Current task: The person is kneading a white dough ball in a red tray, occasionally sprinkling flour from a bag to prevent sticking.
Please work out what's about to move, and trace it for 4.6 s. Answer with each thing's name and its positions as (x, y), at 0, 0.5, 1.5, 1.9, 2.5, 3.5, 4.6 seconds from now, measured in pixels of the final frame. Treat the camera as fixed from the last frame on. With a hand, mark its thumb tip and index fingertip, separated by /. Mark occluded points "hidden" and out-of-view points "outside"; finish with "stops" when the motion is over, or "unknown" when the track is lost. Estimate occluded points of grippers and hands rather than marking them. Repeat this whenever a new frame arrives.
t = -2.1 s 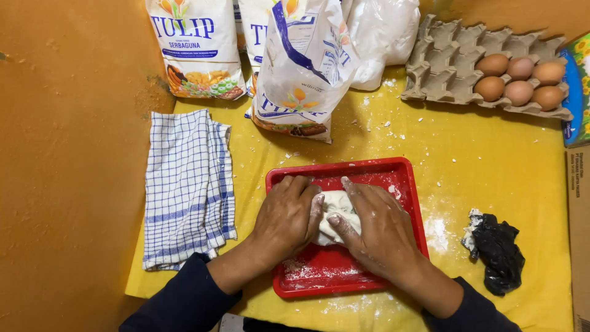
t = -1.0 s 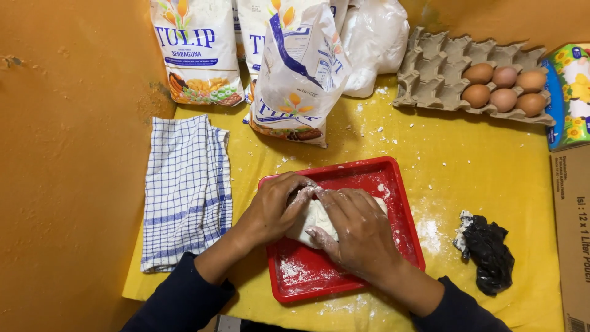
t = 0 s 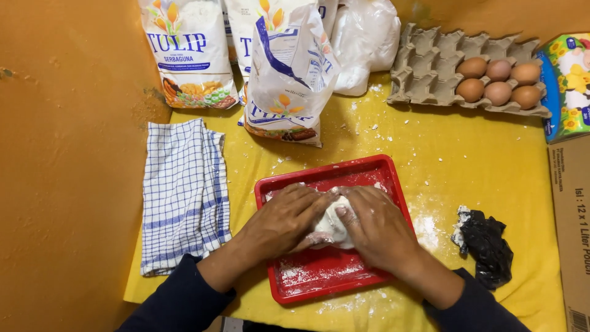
white dough ball: (332, 221) (327, 221) (330, 220) (328, 217) (342, 237) (358, 214) (326, 225)
left hand: (325, 228)/(334, 196) (333, 233)/(311, 211) (318, 236)/(322, 195) (319, 242)/(319, 201) (281, 240)/(331, 212) (348, 269)/(327, 176) (276, 183)/(309, 199)
right hand: (339, 211)/(340, 200) (333, 191)/(346, 209) (345, 249)/(335, 193) (337, 244)/(332, 203) (393, 188)/(340, 177) (392, 221)/(362, 193) (369, 206)/(329, 195)

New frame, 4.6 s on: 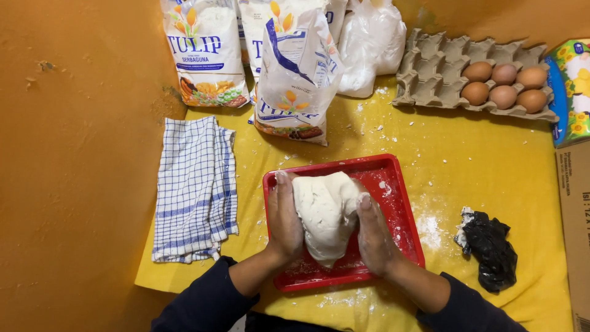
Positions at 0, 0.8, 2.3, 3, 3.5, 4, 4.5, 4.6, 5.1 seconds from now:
white dough ball: (326, 214) (329, 222) (344, 215) (337, 221) (334, 236) (340, 229) (331, 229) (333, 228) (336, 225)
left hand: (280, 173)/(311, 190) (282, 192)/(309, 213) (306, 199)/(330, 199) (317, 222)/(328, 210) (315, 238)/(325, 239) (335, 228)/(320, 208) (323, 264)/(334, 241) (326, 264)/(332, 229) (334, 226)/(319, 223)
right hand: (367, 196)/(330, 188) (369, 199)/(327, 197) (375, 195)/(352, 191) (340, 277)/(353, 210) (332, 284)/(350, 242) (359, 218)/(368, 208) (334, 280)/(345, 238) (332, 274)/(345, 230) (336, 234)/(347, 215)

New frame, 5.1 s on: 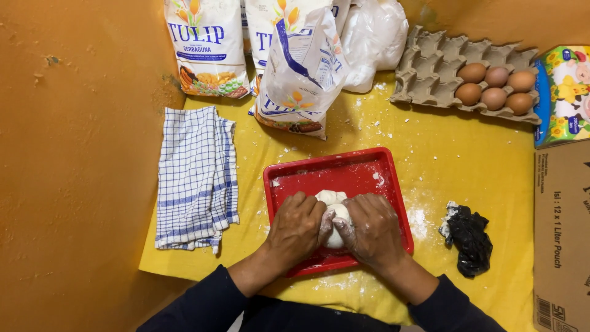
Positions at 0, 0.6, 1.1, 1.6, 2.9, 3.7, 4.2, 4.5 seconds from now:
white dough ball: (334, 219) (337, 216) (332, 219) (333, 220) (332, 213) (324, 211) (326, 208) (332, 208)
left hand: (333, 220)/(317, 216) (326, 206)/(319, 182) (327, 191)/(321, 198) (331, 184)/(315, 206) (330, 200)/(316, 202) (310, 213)/(316, 188) (314, 223)/(309, 182) (316, 235)/(318, 214)
right hand: (334, 228)/(344, 209) (344, 205)/(351, 181) (336, 186)/(340, 204) (344, 184)/(347, 209) (337, 198)/(346, 207) (314, 226)/(326, 204) (337, 218)/(335, 178) (345, 242)/(344, 218)

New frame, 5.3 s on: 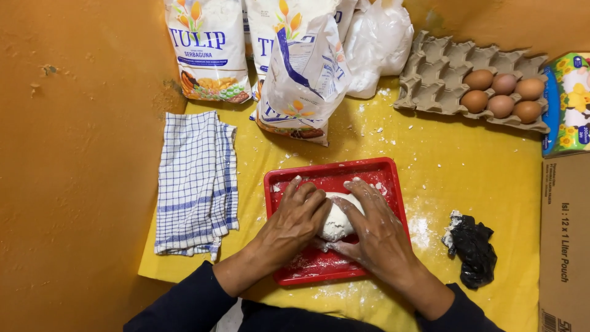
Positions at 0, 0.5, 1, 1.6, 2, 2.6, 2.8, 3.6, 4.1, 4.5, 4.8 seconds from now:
white dough ball: (337, 217) (340, 212) (338, 214) (343, 202) (353, 230) (336, 259) (335, 264) (346, 238) (338, 253) (336, 243) (324, 230)
red plastic tray: (336, 220) (336, 220) (336, 220) (336, 222) (332, 231) stops
left hand: (312, 211)/(326, 205) (316, 227)/(339, 191) (321, 230)/(333, 199) (335, 188)/(333, 189) (326, 200)/(330, 212) (292, 225)/(343, 210) (292, 234)/(345, 212) (308, 266)/(325, 206) (287, 253)/(320, 223) (290, 204)/(307, 231) (277, 201)/(295, 216)
right hand: (334, 247)/(338, 200) (340, 241)/(343, 194) (335, 254)/(346, 198) (338, 224)/(347, 176) (412, 198)/(350, 201) (385, 207)/(346, 175) (377, 213)/(345, 179) (389, 259)/(372, 215) (400, 228)/(370, 226) (381, 196)/(357, 223) (373, 233)/(351, 196)

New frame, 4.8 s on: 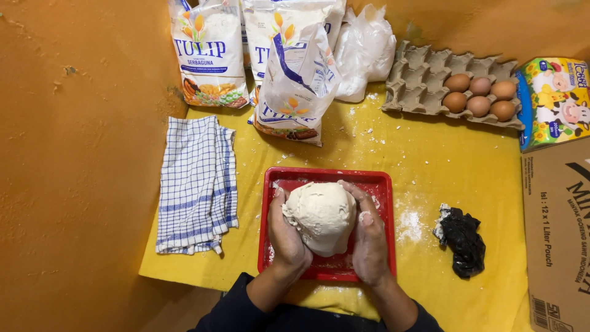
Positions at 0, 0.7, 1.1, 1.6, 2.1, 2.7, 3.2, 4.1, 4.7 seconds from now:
white dough ball: (321, 217) (333, 233) (332, 237) (330, 236) (317, 211) (313, 203) (311, 198) (310, 194) (314, 199)
left hand: (275, 193)/(293, 205) (318, 231)/(328, 206) (322, 216)/(324, 227) (307, 199)/(334, 216) (278, 179)/(294, 165) (312, 248)/(303, 214) (315, 222)/(292, 214) (294, 221)/(305, 203) (294, 204)/(299, 196)
right hand: (366, 213)/(345, 185) (353, 238)/(341, 209) (350, 221)/(338, 225) (375, 194)/(326, 210) (316, 254)/(324, 220) (322, 255)/(326, 211) (328, 229)/(330, 204) (315, 235)/(318, 202) (316, 227)/(326, 198)

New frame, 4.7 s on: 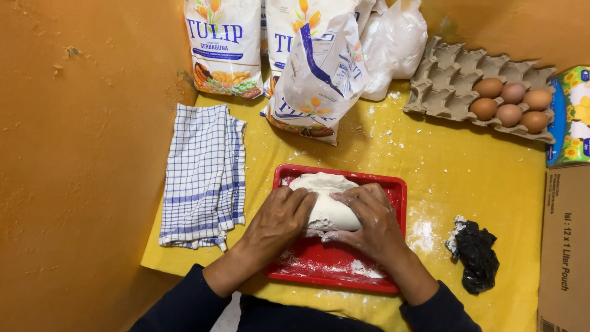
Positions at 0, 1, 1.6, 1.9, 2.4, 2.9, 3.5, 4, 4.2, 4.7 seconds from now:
white dough ball: (325, 205) (327, 229) (333, 226) (333, 230) (330, 225) (332, 222) (324, 222) (326, 207) (330, 210) (332, 213)
left hand: (305, 209)/(310, 201) (310, 240)/(320, 222) (327, 225)/(316, 217) (322, 237)/(313, 195) (323, 194)/(317, 207) (329, 176)/(315, 203) (314, 259)/(317, 201) (317, 230)/(316, 200) (317, 232)/(320, 180) (315, 225)/(328, 192)
right hand: (326, 234)/(339, 204) (338, 262)/(344, 230) (343, 243)/(340, 214) (337, 243)/(350, 203) (336, 196)/(343, 209) (342, 174)/(350, 207) (321, 262)/(333, 205) (330, 235)/(331, 190) (324, 249)/(341, 172) (322, 246)/(346, 191)

